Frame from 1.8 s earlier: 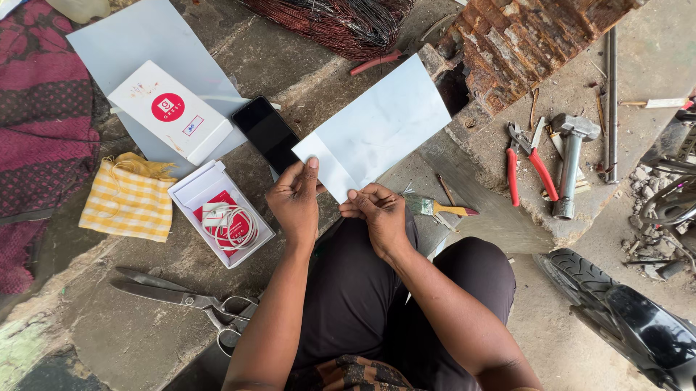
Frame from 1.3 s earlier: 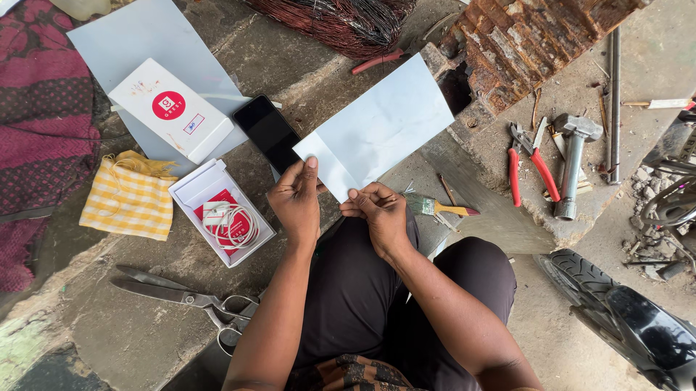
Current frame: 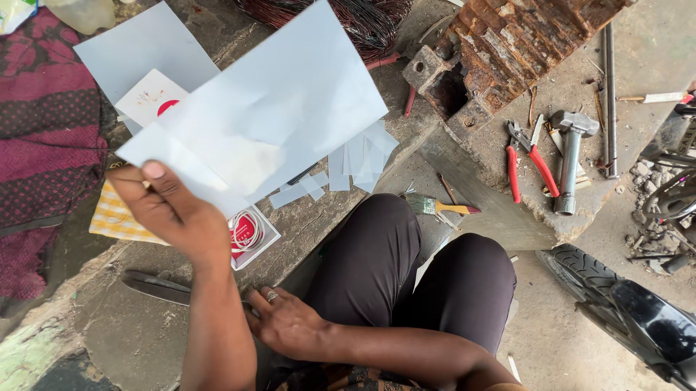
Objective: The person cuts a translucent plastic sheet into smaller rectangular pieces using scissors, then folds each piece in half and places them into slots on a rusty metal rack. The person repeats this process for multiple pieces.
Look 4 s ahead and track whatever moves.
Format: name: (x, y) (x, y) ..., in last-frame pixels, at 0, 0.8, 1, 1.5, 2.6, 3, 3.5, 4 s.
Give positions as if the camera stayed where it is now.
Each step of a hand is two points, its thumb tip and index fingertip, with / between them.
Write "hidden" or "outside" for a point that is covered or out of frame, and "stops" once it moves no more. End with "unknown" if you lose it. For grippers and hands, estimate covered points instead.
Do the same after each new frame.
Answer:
large metal scissors: (187, 295) (221, 305) (318, 280) (376, 243) (384, 237) stops
translucent plastic sheet: (259, 114) (235, 127) (250, 124) (399, 157) (413, 171) stops
small translucent plastic strip: (179, 165) (156, 174) (180, 169) (344, 173) (360, 180) stops
left hand: (158, 168)/(172, 178) (123, 165)/(140, 180) (143, 153)/(160, 162) (330, 158)/(330, 169) (350, 169)/(349, 171) stops
right hand: (263, 330)/(248, 310) (257, 325)/(243, 277) (324, 330)/(325, 273) (364, 295)/(365, 261) (382, 282)/(368, 260) (370, 285)/(368, 260) (373, 284)/(368, 261) (387, 287)/(368, 262)

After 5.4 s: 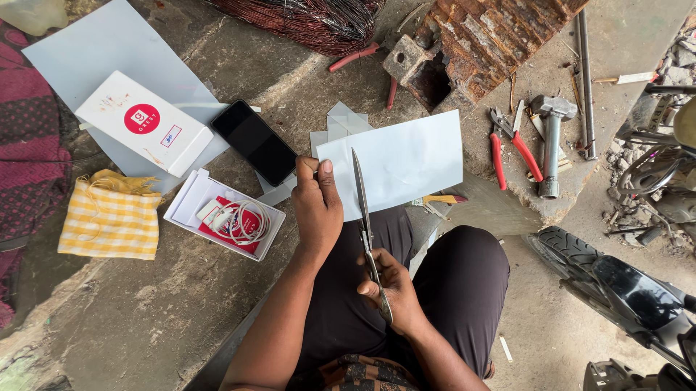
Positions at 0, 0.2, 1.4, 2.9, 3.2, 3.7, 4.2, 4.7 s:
large metal scissors: (368, 239) (367, 233) (342, 216) (235, 197) (319, 221) (336, 219) (311, 214) (268, 198)
translucent plastic sheet: (393, 164) (393, 171) (359, 167) (281, 135) (281, 135) (299, 147) (202, 129) (163, 124)
small translucent plastic strip: (339, 178) (343, 184) (316, 186) (139, 183) (223, 152) (292, 125) (189, 118) hidden
left hand: (330, 166)/(329, 172) (333, 171)/(331, 175) (306, 169)/(307, 180) (115, 183)/(140, 193) (213, 135)/(212, 141) (302, 113)/(291, 110) (183, 104)/(161, 106) (169, 143)/(171, 144)
right hand: (363, 288)/(358, 266) (364, 278)/(359, 263) (331, 251)/(327, 241) (228, 235)/(244, 208) (317, 255)/(330, 230) (351, 257)/(361, 226) (328, 245)/(326, 206) (291, 224)/(276, 199)

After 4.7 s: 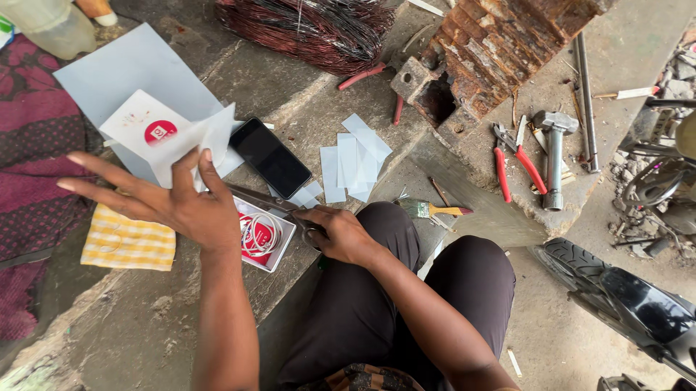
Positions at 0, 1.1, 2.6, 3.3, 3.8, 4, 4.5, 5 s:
large metal scissors: (285, 211) (269, 207) stops
translucent plastic sheet: (196, 143) (147, 153) hidden hidden hidden hidden hidden hidden
small translucent plastic strip: hidden (354, 151) (470, 126) stops
small translucent plastic strip: hidden (347, 177) (537, 183) (539, 174) (543, 179) (543, 179) (542, 177) (541, 172)
left hand: (200, 160)/(201, 161) (346, 144)/(341, 127) (547, 155)/(549, 151) (549, 153)/(549, 143) (549, 155)/(548, 147) (550, 154)/(550, 147) (550, 152)/(550, 149) (544, 149)/(545, 146)
right hand: (310, 237)/(296, 213) (369, 176)/(381, 152) (554, 167)/(556, 162) (555, 158)/(557, 153) stops

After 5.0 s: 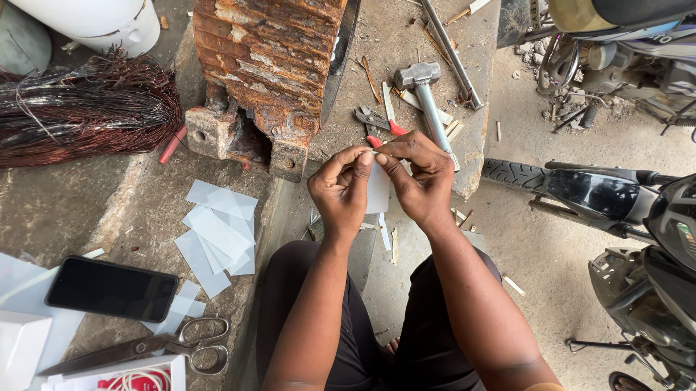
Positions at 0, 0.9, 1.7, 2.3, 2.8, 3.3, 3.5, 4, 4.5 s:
small translucent plastic strip: (377, 182) (375, 177) (369, 180) (374, 178) (375, 170) (334, 175) (354, 177) (374, 167) (375, 171)
left hand: (367, 156)/(368, 149) (366, 155)/(365, 148) (366, 157)/(362, 151) (367, 159)/(367, 153) (366, 163)/(363, 158) (324, 168)/(327, 162) (335, 164)/(332, 157) (365, 158)/(364, 146) (367, 165)/(362, 155)
right hand: (378, 157)/(379, 151) (372, 160)/(374, 152) (374, 158)/(373, 152) (377, 159)/(379, 155) (376, 163)/(383, 157) (409, 144)/(411, 140) (375, 159)/(380, 144) (379, 157)/(378, 149) (385, 169)/(379, 159)

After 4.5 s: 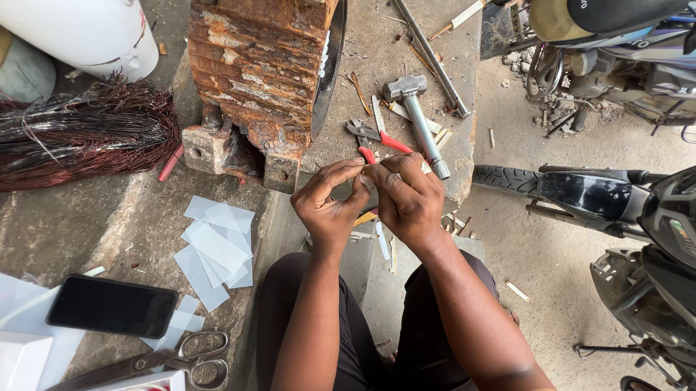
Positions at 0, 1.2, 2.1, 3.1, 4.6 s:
small translucent plastic strip: (368, 180) (386, 185) (385, 182) (382, 203) (385, 203)
left hand: (360, 174)/(355, 165) (377, 179)/(372, 171) (376, 179)/(377, 158) (372, 176)/(370, 167) (383, 184)/(382, 170)
right hand: (377, 178)/(370, 168) (395, 175)/(395, 173) (391, 185)/(393, 159) (386, 182)/(384, 172) (395, 183)/(395, 168)

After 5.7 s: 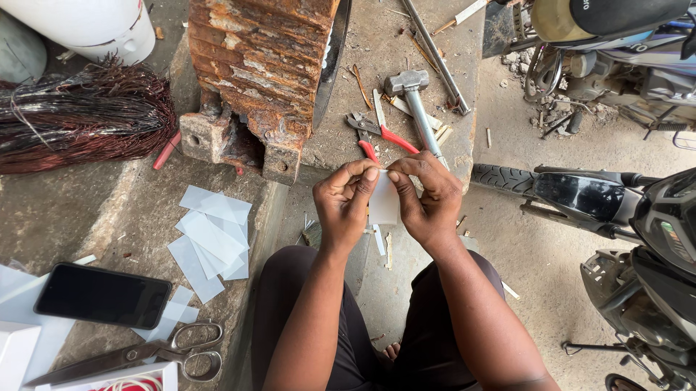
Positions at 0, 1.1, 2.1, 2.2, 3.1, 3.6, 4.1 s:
small translucent plastic strip: (384, 197) (389, 184) (383, 189) (384, 188) (389, 184) (417, 199) (393, 186)
left hand: (374, 172)/(381, 168) (386, 178)/(383, 173) (377, 182)/(374, 173) (378, 180)/(373, 171) (383, 178)/(382, 163) (363, 166)/(362, 158) (387, 182)/(387, 176)
right hand: (392, 171)/(395, 169) (403, 173)/(408, 173) (390, 180)/(388, 174) (391, 179)/(391, 175) (401, 170)/(402, 166) (435, 180)/(435, 178) (399, 181)/(400, 178)

